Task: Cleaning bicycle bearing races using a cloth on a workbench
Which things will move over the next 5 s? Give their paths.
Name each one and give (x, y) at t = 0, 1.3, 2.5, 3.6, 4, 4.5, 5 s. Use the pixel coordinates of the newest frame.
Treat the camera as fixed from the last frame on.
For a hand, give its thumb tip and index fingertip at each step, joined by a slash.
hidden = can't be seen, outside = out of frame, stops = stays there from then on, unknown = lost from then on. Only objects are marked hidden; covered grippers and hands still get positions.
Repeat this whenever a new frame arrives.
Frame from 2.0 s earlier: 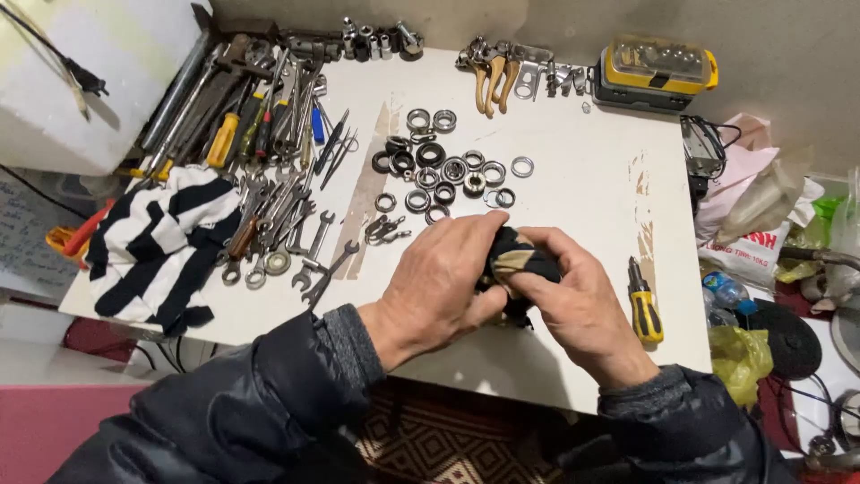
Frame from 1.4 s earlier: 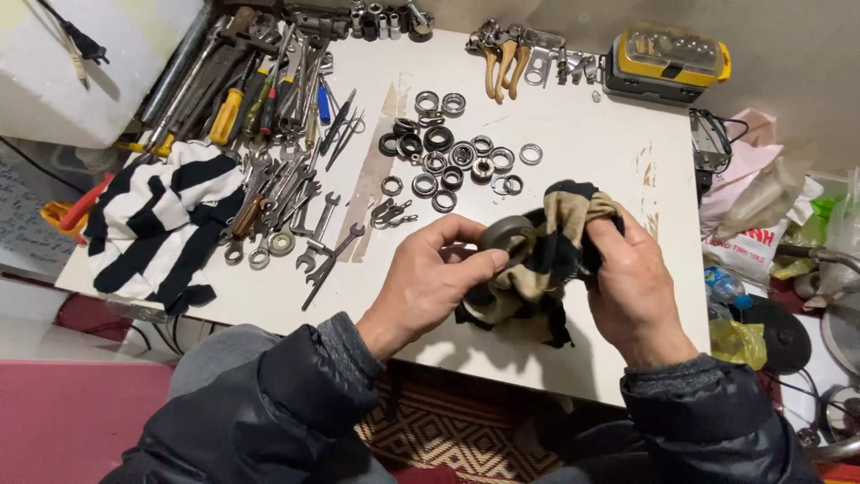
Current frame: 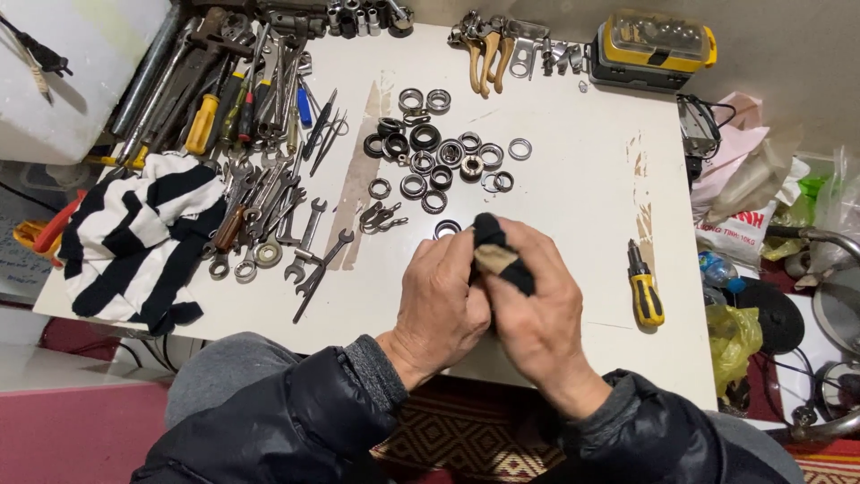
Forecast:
black and beige striped cloth: (497, 255) (522, 246) (483, 244) (478, 267) (489, 247) (518, 246) (483, 236)
large dark metal bearing race: hidden (491, 252) hidden (457, 263) (465, 259) (472, 238) (475, 255)
left hand: (472, 269)/(488, 258) (507, 274)/(500, 237) (481, 278)/(476, 278) (484, 266)/(478, 276) (481, 258)/(481, 253) (490, 245)/(488, 218) (493, 258)/(496, 239)
right hand: (490, 266)/(490, 228) (526, 245)/(520, 208) (477, 264)/(484, 217) (472, 273)/(470, 225) (484, 259)/(483, 217) (532, 226)/(517, 222) (511, 223)/(495, 221)

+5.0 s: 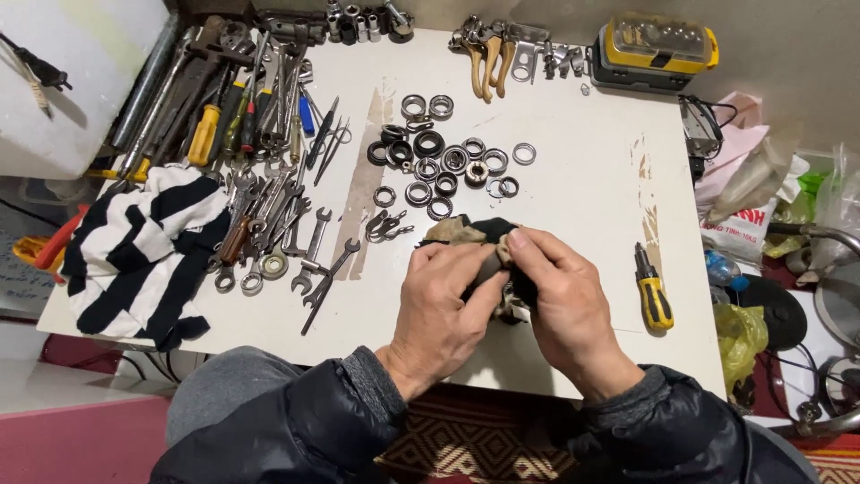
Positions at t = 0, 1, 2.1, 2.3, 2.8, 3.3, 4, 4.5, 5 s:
black and beige striped cloth: (492, 249) (503, 258) (490, 245) (502, 251) (500, 253) (500, 253) (509, 258) (505, 272) (488, 239)
large dark metal bearing race: (485, 269) (484, 267) (483, 266) (483, 266) (490, 264) (493, 262) (482, 261) (485, 251) (477, 264)
left hand: (503, 271)/(506, 252) (504, 273)/(505, 251) (481, 275)/(504, 230) (497, 271)/(510, 240) (501, 276)/(516, 253) (504, 273)/(519, 237) (501, 270)/(508, 243) (494, 270)/(496, 232) (491, 274)/(490, 243)
right hand: (520, 235)/(503, 234) (511, 239)/(493, 226) (497, 272)/(497, 224) (509, 243)/(496, 259) (513, 239)/(504, 266) (520, 234)/(523, 271) (513, 242)/(498, 245) (519, 239)/(505, 231) (507, 238)/(498, 231)

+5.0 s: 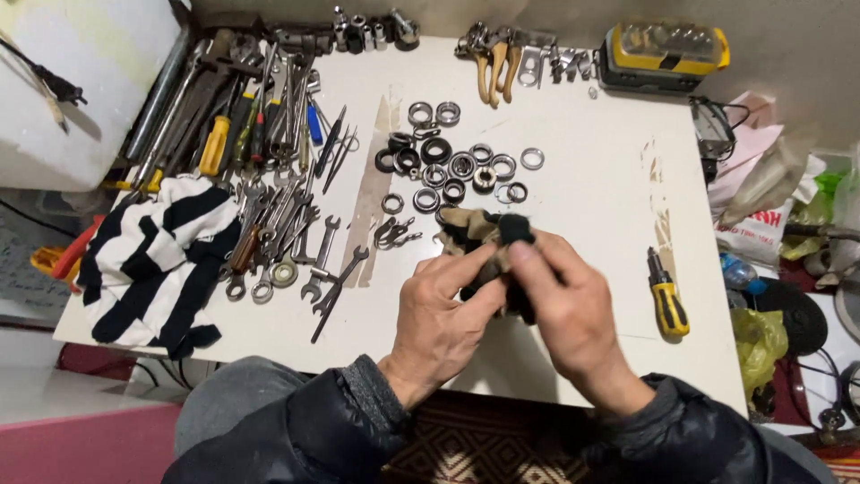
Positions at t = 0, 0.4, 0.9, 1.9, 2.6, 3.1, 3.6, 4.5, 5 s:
black and beige striped cloth: (497, 245) (493, 241) (490, 245) (507, 261) (487, 243) (513, 260) (511, 263) (498, 251) (498, 257)
left hand: (501, 280)/(500, 249) (496, 284)/(505, 274) (504, 281)/(504, 262) (511, 286)/(514, 263) (495, 285)/(505, 277) (510, 287)/(508, 247) (508, 287)/(519, 256) (481, 243)/(501, 239) (485, 250)/(509, 254)
right hand: (516, 244)/(507, 237) (501, 272)/(498, 230) (508, 253)/(502, 237) (523, 250)/(516, 235) (503, 265)/(496, 239) (528, 246)/(504, 240) (514, 256)/(503, 247) (514, 253)/(507, 217) (510, 257)/(495, 242)

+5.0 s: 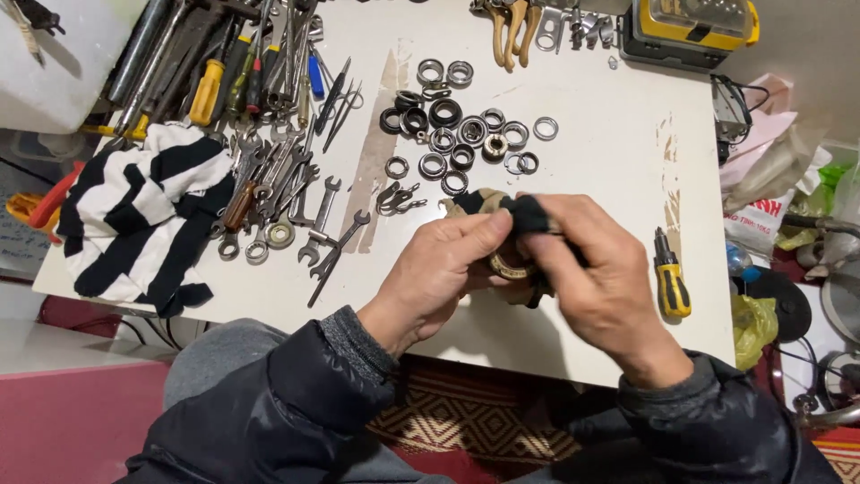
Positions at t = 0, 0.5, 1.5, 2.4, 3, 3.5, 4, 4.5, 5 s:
black and beige striped cloth: (521, 226) (535, 232) (539, 245) (536, 279) (541, 271) (555, 258) (538, 269) (540, 275) (556, 264)
large dark metal bearing race: (511, 253) (516, 254) (519, 261) (506, 239) (508, 243) (498, 219) (499, 244) (502, 256) (492, 238)
left hand: (504, 219)/(526, 224) (504, 222)/(526, 227) (515, 221)/(542, 235) (492, 206)/(522, 216) (496, 211)/(528, 218) (472, 189)/(508, 191) (486, 213)/(510, 204) (501, 221)/(519, 238) (467, 188)/(520, 209)
right hand: (535, 227)/(520, 209) (541, 221)/(533, 200) (535, 233)/(535, 221) (549, 250)/(541, 230) (548, 241)/(545, 217) (587, 218)/(582, 194) (527, 255)/(532, 218) (537, 257)/(536, 218) (577, 216)/(569, 204)

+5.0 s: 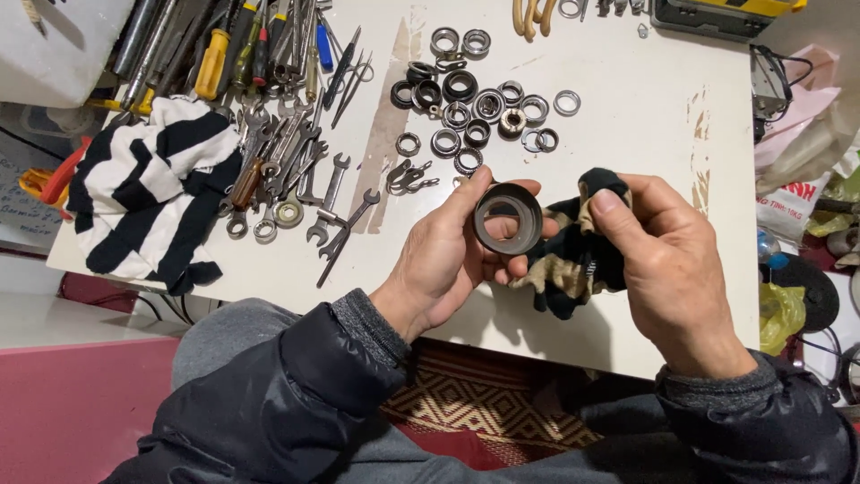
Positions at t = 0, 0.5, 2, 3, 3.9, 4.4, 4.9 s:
black and beige striped cloth: (575, 249) (571, 251) (511, 295) (551, 274) (597, 247) (580, 262) (561, 255)
large dark metal bearing race: (508, 221) (506, 224) (502, 219) (502, 234) (529, 224) (531, 224) (519, 216)
left hand: (483, 168)/(538, 191) (479, 163)/(546, 204) (490, 171)/(513, 212) (524, 222)/(530, 219) (517, 202)/(538, 204) (523, 217)/(541, 205) (508, 196)/(537, 203)
right hand: (600, 198)/(592, 186) (589, 205)/(576, 185) (503, 291)/(515, 253) (539, 256)/(551, 223) (604, 206)/(602, 188) (579, 225)/(577, 200) (572, 229)/(568, 198)

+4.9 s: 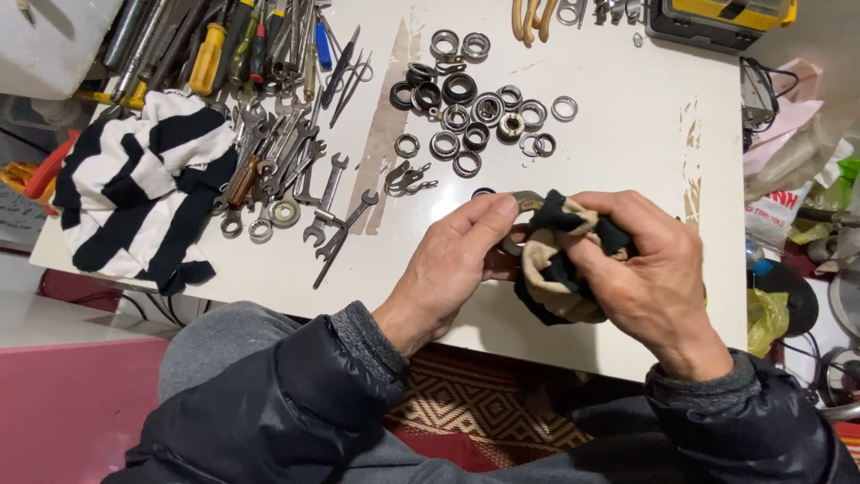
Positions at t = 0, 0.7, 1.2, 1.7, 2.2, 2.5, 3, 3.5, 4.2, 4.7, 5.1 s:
black and beige striped cloth: (562, 261) (554, 262) (559, 261) (562, 259) (573, 258) (567, 264) (575, 267) (594, 246) (557, 255) (564, 269) (563, 273)
large dark metal bearing race: (521, 222) (530, 221) hidden hidden hidden (536, 242) (541, 236) (546, 246) (528, 227) (535, 230) (539, 227)
left hand: (511, 202)/(538, 209) (534, 230)/(546, 183) (548, 247)/(556, 186) (544, 249)/(552, 191) (555, 259)/(557, 200) (547, 267)/(553, 206) (547, 267)/(535, 198) (542, 247)/(569, 202) (515, 210)/(550, 187) (512, 208)/(547, 187) (523, 221)/(548, 186)
right hand: (572, 235)/(569, 204) (568, 231)/(561, 199) (567, 231)/(560, 217) (570, 240)/(560, 196) (579, 235)/(570, 215) (576, 224)/(564, 211) (587, 225)/(578, 208) (615, 197)/(609, 179) (557, 262)/(553, 236) (560, 259)/(564, 234) (563, 255)/(565, 234)

